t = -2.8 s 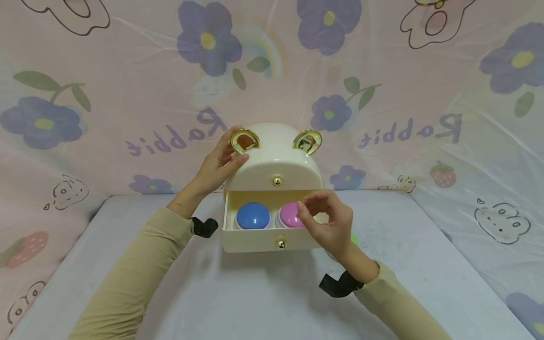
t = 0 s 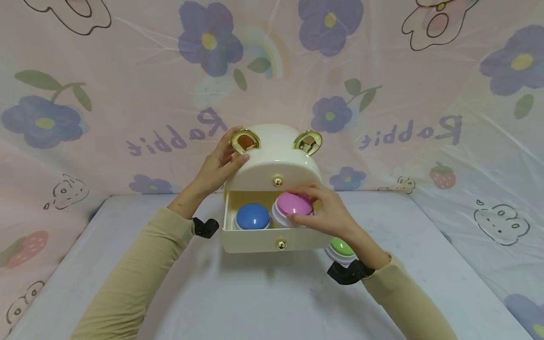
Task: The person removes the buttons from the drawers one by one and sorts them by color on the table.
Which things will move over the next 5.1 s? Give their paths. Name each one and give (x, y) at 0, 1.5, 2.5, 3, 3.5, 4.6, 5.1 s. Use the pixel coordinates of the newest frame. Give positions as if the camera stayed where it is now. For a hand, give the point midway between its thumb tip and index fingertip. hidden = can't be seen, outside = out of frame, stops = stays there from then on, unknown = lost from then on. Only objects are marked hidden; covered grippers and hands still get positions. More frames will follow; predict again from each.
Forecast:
pink round button: (292, 208) (335, 196) (355, 195) (358, 197) (362, 199) (365, 210) (365, 211)
right hand: (292, 206) (332, 189) (354, 189) (359, 191) (364, 194) (369, 206) (368, 207)

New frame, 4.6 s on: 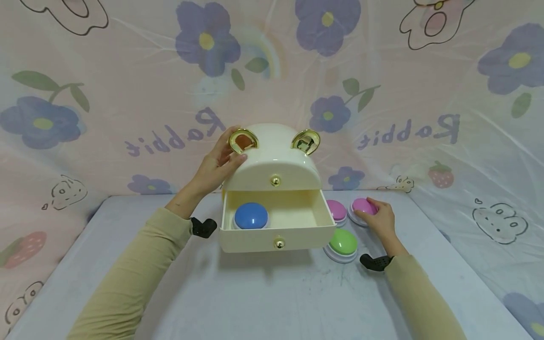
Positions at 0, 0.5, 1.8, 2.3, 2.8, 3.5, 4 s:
right hand: (367, 205) (366, 207) (354, 194) (344, 194) (337, 190) (306, 194) (280, 210)

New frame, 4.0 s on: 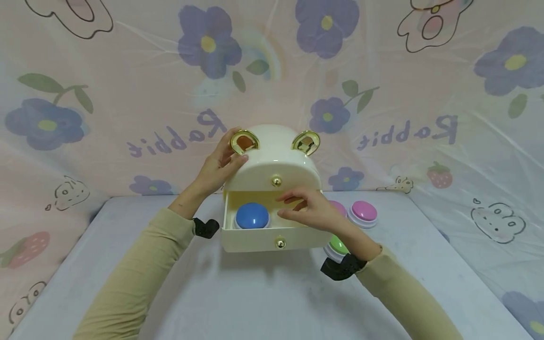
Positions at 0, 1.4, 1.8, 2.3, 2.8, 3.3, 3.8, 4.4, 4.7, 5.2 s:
blue round button: (252, 216) (251, 217) (255, 217) (268, 215) (281, 212) (292, 206) (305, 201) (326, 204) (342, 211) (361, 229)
right hand: (281, 209) (252, 218) (256, 216) (268, 214) (282, 210) (295, 202) (310, 198) (332, 200) (347, 208) (368, 225)

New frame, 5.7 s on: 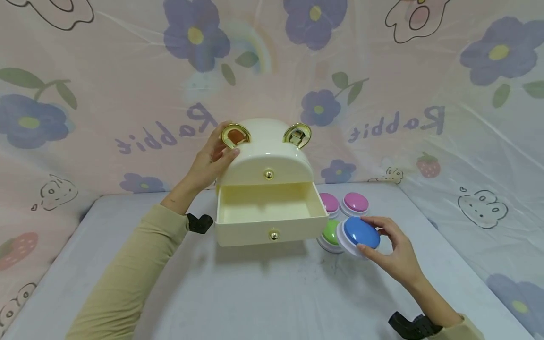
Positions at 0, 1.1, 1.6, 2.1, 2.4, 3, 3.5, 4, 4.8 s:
blue round button: (360, 235) (348, 271) stops
right hand: (364, 234) (349, 268) (348, 271) (345, 249) (339, 237) (315, 229) (290, 235) (279, 242) (272, 230)

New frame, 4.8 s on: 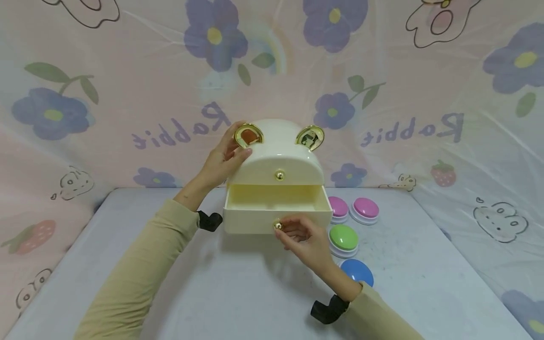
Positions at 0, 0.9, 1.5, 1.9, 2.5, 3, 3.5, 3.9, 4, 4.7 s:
cream rectangular drawer with gold knob: (277, 212) (276, 199) stops
right hand: (281, 231) (279, 205) (279, 201) (280, 206) (277, 217) (277, 220) (276, 221) stops

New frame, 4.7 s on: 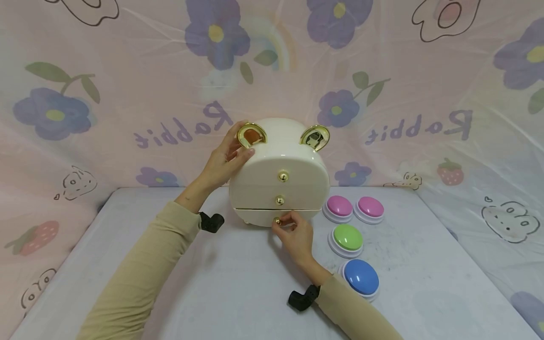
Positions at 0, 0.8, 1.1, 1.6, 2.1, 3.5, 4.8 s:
cream curved drawer with gold knob: (277, 218) (278, 231) (279, 236) (280, 240) stops
right hand: (279, 224) (280, 244) (280, 251) (282, 258) (288, 239) (285, 232) (293, 223)

